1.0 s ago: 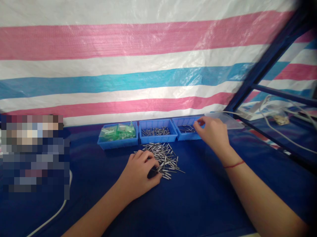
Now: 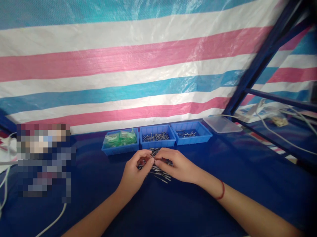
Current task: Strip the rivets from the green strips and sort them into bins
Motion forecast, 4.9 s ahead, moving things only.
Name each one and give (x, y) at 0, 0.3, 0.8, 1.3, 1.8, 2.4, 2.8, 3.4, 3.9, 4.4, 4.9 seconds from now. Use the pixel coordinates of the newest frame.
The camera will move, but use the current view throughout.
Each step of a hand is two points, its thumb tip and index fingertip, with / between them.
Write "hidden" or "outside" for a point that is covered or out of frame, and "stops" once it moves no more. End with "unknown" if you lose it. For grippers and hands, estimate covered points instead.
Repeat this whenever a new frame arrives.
metal rivet: (154, 159) (155, 160) (155, 160) (156, 153) (187, 127) hidden hidden hidden hidden hidden hidden
metal rivet: hidden hidden hidden hidden hidden hidden (156, 158) (154, 158) (154, 158) (166, 139) hidden
left hand: (152, 160)/(151, 155) (152, 161)/(151, 157) (153, 161)/(153, 160) (151, 158)/(153, 155) (163, 179)/(163, 173) (160, 167)/(161, 168) (155, 161)/(157, 162) (153, 158)/(154, 158) (152, 158)/(154, 157) (154, 161)/(155, 156) (160, 174)/(160, 173)
right hand: (157, 163)/(156, 167) (156, 164)/(160, 172) (157, 164)/(157, 169) (163, 152)/(162, 156) (186, 129)/(185, 127) (163, 153)/(163, 158) (155, 159)/(156, 168) (153, 164)/(152, 169) (154, 164)/(154, 164) (172, 140)/(170, 141) (177, 136)/(177, 128)

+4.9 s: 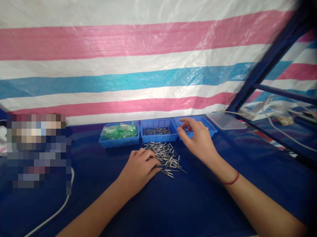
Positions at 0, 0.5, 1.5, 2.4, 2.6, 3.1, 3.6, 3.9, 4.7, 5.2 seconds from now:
left hand: (160, 169)/(160, 168) (159, 167)/(161, 169) (158, 158)/(160, 160) (155, 154)/(157, 155) (153, 153)/(155, 152) (164, 175)/(163, 175) (156, 160)/(155, 163) (153, 153)/(153, 150) (152, 151)/(153, 152) (153, 153)/(154, 154)
right hand: (179, 130)/(180, 122) (166, 146)/(163, 147) (162, 148)/(163, 151) (162, 150)/(161, 150) (162, 152)/(160, 153) (192, 122)/(192, 121) (164, 150)/(161, 153) (158, 156)/(154, 159) (158, 156)/(155, 160) (163, 152)/(162, 155)

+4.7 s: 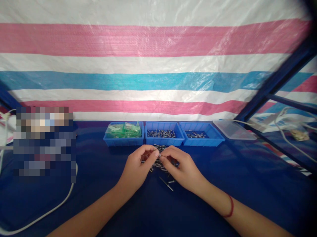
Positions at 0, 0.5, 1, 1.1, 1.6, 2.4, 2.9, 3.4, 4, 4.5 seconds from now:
metal rivet: hidden hidden hidden hidden hidden (153, 150) (162, 153) (162, 153) (193, 127) hidden
left hand: (157, 153)/(158, 154) (158, 155)/(159, 157) (150, 159)/(150, 161) (150, 161)/(150, 161) (155, 160)/(154, 160) (152, 150)/(155, 151) (159, 156)/(163, 156) (158, 155)/(160, 155) (163, 173)/(169, 173) (163, 169)/(164, 170)
right hand: (162, 159)/(160, 162) (168, 156)/(167, 158) (198, 129)/(198, 126) (194, 131)/(193, 128) (172, 150)/(169, 152) (164, 155)/(165, 154) (166, 154)/(164, 157) (166, 155)/(164, 156) (197, 129)/(196, 131) (176, 147)/(176, 152)

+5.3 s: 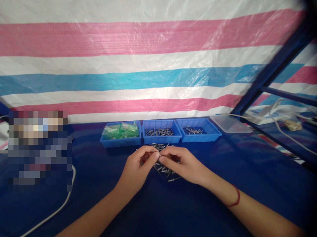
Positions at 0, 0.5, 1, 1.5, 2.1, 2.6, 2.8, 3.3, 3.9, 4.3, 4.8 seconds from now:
metal rivet: (159, 155) (159, 154) (164, 147) hidden hidden hidden hidden hidden hidden hidden hidden
metal rivet: hidden hidden hidden hidden hidden (159, 155) (159, 155) (159, 154) (169, 138) hidden hidden
pile of loose metal rivets: (162, 166) (162, 166) (162, 166) (162, 166) (162, 166) (162, 166) (162, 166) (162, 166) (162, 166) (162, 166) (159, 160)
left hand: (157, 156)/(158, 155) (156, 155)/(158, 153) (155, 156)/(156, 150) (139, 162)/(140, 161) (149, 154)/(148, 156) (156, 156)/(156, 156) (156, 156)/(157, 158) (155, 154)/(157, 156) (154, 157)/(154, 152) (142, 172)/(136, 151) (142, 169)/(145, 159)
right hand: (159, 160)/(159, 164) (160, 158)/(160, 159) (171, 147)/(168, 150) (190, 126)/(191, 117) (164, 156)/(160, 152) (160, 161)/(159, 166) (161, 160)/(157, 164) (162, 158)/(161, 161) (178, 139)/(176, 141) (203, 121)/(204, 114) (176, 176)/(171, 152)

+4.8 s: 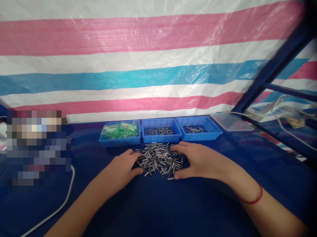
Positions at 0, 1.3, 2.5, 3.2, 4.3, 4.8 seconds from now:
pile of loose metal rivets: (158, 160) (165, 162) stops
left hand: (141, 168)/(144, 158) (157, 155)/(156, 154) (154, 154)/(155, 153) (155, 162)/(161, 157) (155, 155)/(156, 154) (155, 156)/(158, 154)
right hand: (176, 175)/(170, 151) (162, 154)/(157, 156) (162, 155)/(162, 157) (193, 123)/(194, 116) (165, 158)/(163, 163) (164, 159)/(162, 163)

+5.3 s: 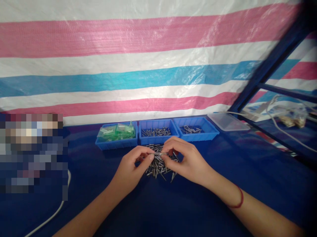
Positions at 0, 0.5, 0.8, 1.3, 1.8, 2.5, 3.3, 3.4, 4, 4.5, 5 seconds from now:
metal rivet: (159, 154) (190, 123) hidden hidden hidden hidden hidden hidden hidden hidden hidden
metal rivet: hidden hidden hidden (156, 152) (160, 154) (158, 153) (179, 124) (185, 127) hidden hidden hidden
left hand: (152, 157)/(154, 156) (153, 162)/(155, 158) (155, 163)/(160, 158) (154, 156)/(155, 155) (156, 161)/(159, 159) (154, 157)/(155, 157) (153, 162)/(157, 159) (157, 169)/(162, 163) (153, 155)/(156, 154) (156, 161)/(158, 159) (157, 161)/(158, 161)
right hand: (165, 157)/(164, 159) (191, 124)/(192, 127) (179, 132)/(179, 133) (161, 159)/(157, 155) (163, 154)/(162, 156) (163, 155)/(160, 155) (184, 130)/(182, 132) (190, 126)/(189, 127) (162, 161)/(158, 160) (161, 153)/(161, 155) (161, 155)/(159, 155)

